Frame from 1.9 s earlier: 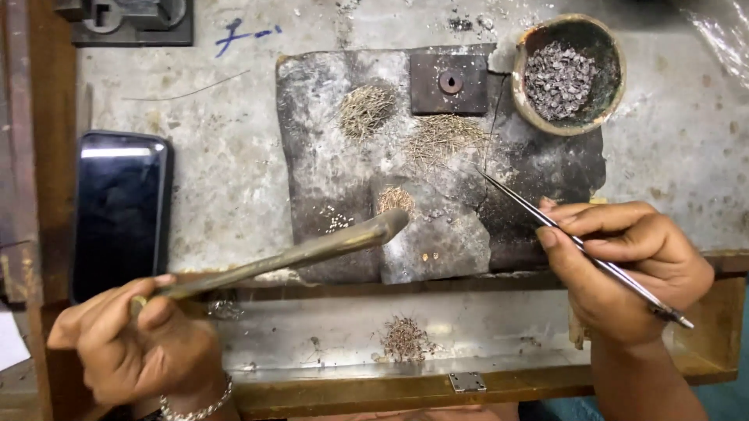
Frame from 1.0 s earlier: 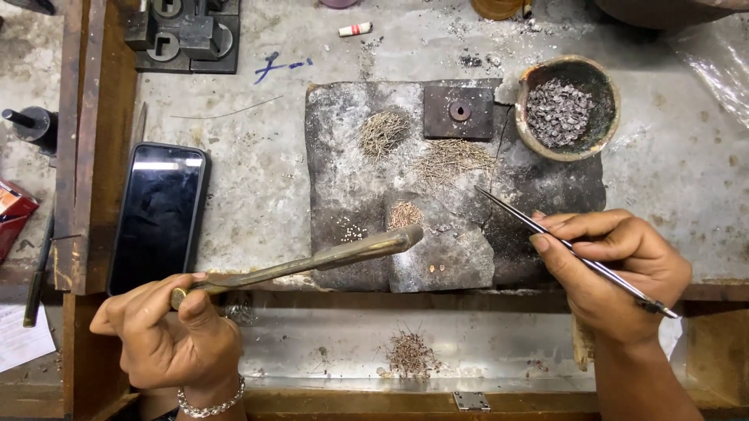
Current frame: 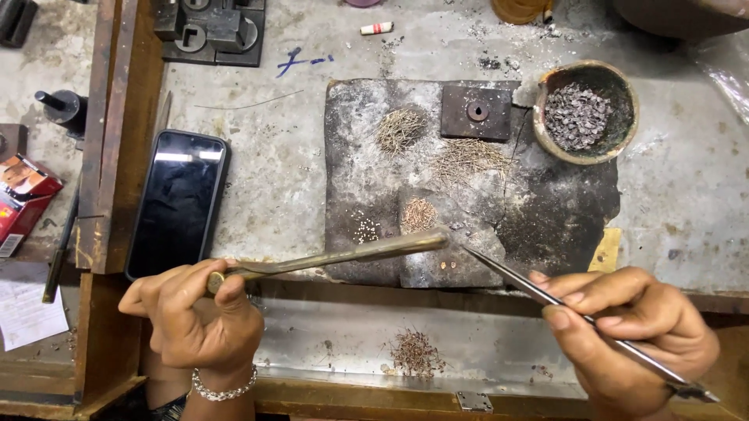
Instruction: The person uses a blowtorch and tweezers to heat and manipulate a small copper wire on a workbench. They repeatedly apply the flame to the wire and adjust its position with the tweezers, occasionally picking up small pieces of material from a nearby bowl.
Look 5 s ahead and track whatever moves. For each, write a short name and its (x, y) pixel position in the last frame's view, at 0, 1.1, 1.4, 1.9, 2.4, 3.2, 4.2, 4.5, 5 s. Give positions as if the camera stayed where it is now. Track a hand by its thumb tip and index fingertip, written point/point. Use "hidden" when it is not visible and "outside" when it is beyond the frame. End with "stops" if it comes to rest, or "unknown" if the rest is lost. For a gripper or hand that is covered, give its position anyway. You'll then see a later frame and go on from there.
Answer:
brass blowtorch: (325, 258) (308, 256) (306, 257) (310, 267) (335, 280) (334, 286) (335, 278) stops
steel tweezers: (588, 323) (589, 264) (576, 234) (585, 286) (555, 303) stops
left hand: (217, 270)/(221, 268) (191, 274)/(193, 272) (190, 274)/(193, 273) (192, 271)/(197, 273) (231, 278)/(228, 268) (228, 280)/(225, 273) (237, 280)/(229, 274) stops
right hand: (556, 322)/(611, 334) (544, 244)/(593, 257) (550, 225)/(593, 225) (570, 283)/(609, 289) (551, 308)/(585, 315) (554, 315)/(582, 322) (548, 311)/(577, 316) stops

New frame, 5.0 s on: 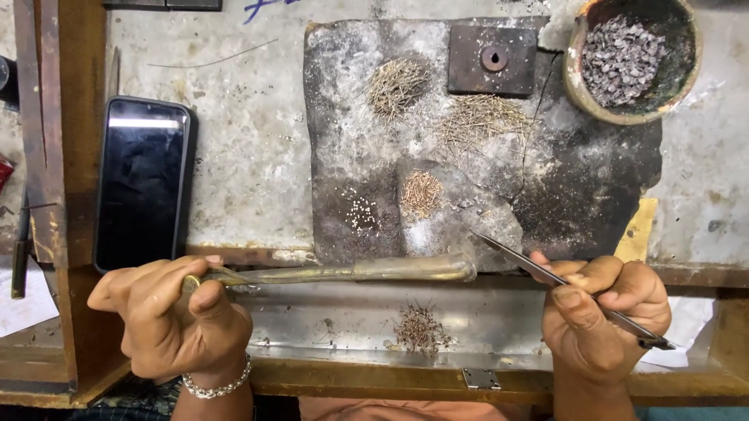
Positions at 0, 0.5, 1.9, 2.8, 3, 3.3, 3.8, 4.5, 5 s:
brass blowtorch: (328, 272) (329, 275) (333, 276) (325, 275) (310, 272) (298, 260) (292, 257) stops
steel tweezers: (570, 290) (570, 291) (569, 293) (569, 295) (570, 294) (575, 314) (541, 365) (678, 213) (668, 198)
left hand: (204, 284)/(199, 266) (203, 285)/(199, 266) (208, 284)/(203, 266) (198, 282)/(194, 270) (184, 283)/(181, 269) (173, 277)/(168, 270) (165, 280)/(162, 267) (161, 277)/(158, 266) (156, 281)/(156, 268)
right hand: (566, 299)/(604, 304) (565, 298)/(601, 306) (567, 300)/(605, 309) (568, 301)/(603, 310) (568, 300)/(604, 310) (567, 327)/(603, 326) (509, 367)/(540, 367) (662, 184)/(706, 220) (640, 171)/(701, 206)

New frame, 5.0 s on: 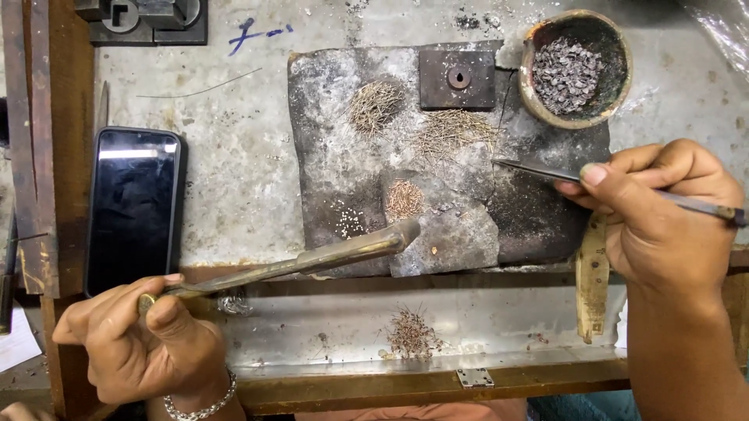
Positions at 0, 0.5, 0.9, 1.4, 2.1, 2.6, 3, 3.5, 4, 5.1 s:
brass blowtorch: (283, 267) (285, 268) (297, 280) (316, 283) (315, 293) (317, 290) (317, 290) (319, 289) (303, 286) (288, 272)
steel tweezers: (618, 189) (605, 214) (579, 265) (552, 284) (551, 287) (550, 288) (550, 285) (551, 286) (551, 285) (576, 363)
left hand: (157, 298)/(154, 288) (157, 298)/(156, 288) (170, 294)/(171, 286) (196, 291)/(190, 277) (191, 305)/(182, 289) (196, 301)/(187, 286) (195, 300)/(186, 284) (197, 298)/(188, 282) (183, 299)/(172, 286) (163, 298)/(161, 290)
right hand: (592, 168)/(645, 194) (577, 204)/(623, 218) (561, 267)/(604, 269) (543, 288)/(571, 287) (542, 293)/(571, 292) (543, 292)/(571, 291) (542, 293)/(568, 290) (542, 292)/(570, 289) (544, 294)/(571, 289) (550, 368)/(583, 359)

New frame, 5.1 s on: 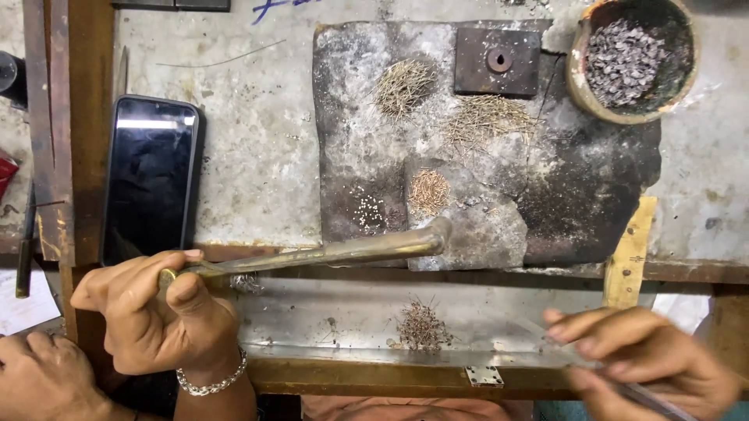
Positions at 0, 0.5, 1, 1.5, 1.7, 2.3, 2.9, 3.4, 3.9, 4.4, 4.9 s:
brass blowtorch: (304, 256) (306, 255) (309, 256) (311, 258) (312, 261) (315, 262) (339, 261) (341, 261) (315, 267) (327, 268) (325, 267)
steel tweezers: (603, 374) (602, 277) (585, 277) (586, 298) (587, 293) (565, 294) (595, 312) (601, 314) (585, 306) (587, 311) (592, 312)
left hand: (178, 275)/(177, 265) (177, 271)/(177, 263) (181, 269)/(179, 261) (185, 271)/(181, 264) (190, 271)/(187, 261) (190, 267)/(188, 257) (219, 270)/(211, 256) (225, 271)/(217, 256) (194, 275)/(189, 265) (205, 273)/(200, 259) (200, 272)/(197, 261)
right hand: (573, 377)/(611, 371) (582, 269)/(629, 270) (559, 278)/(607, 277) (559, 300)/(610, 299) (559, 297)/(612, 296) (540, 298)/(591, 308) (560, 309)/(619, 314) (559, 308)/(618, 310) (550, 304)/(608, 310) (552, 310)/(608, 309) (557, 312)/(621, 311)

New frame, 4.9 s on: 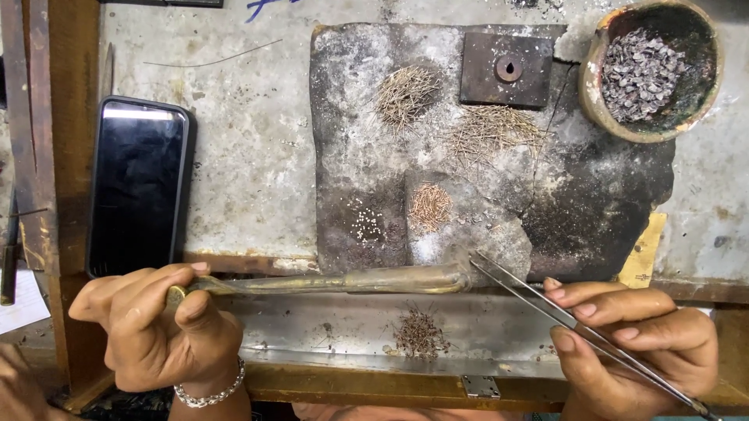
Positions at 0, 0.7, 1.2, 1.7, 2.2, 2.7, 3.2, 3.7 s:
brass blowtorch: (321, 284) (313, 296) (311, 290) (299, 285) (295, 286) (296, 283) (296, 280) (301, 275)
steel tweezers: (597, 339) (588, 336) (592, 336) (580, 352) (572, 341) (572, 341) (588, 340) (607, 343)
left hand: (189, 294)/(186, 278) (178, 309)/(174, 290) (175, 306)/(172, 288) (162, 307)/(160, 289) (152, 312)/(151, 298) (153, 313)/(151, 295) (157, 307)/(156, 291) (167, 305)/(164, 290)
right hand: (561, 336)/(628, 340) (554, 333)/(618, 339) (561, 333)/(619, 343) (555, 357)/(609, 374) (543, 344)/(584, 358) (544, 344)/(578, 357) (553, 333)/(592, 352) (561, 327)/(623, 353)

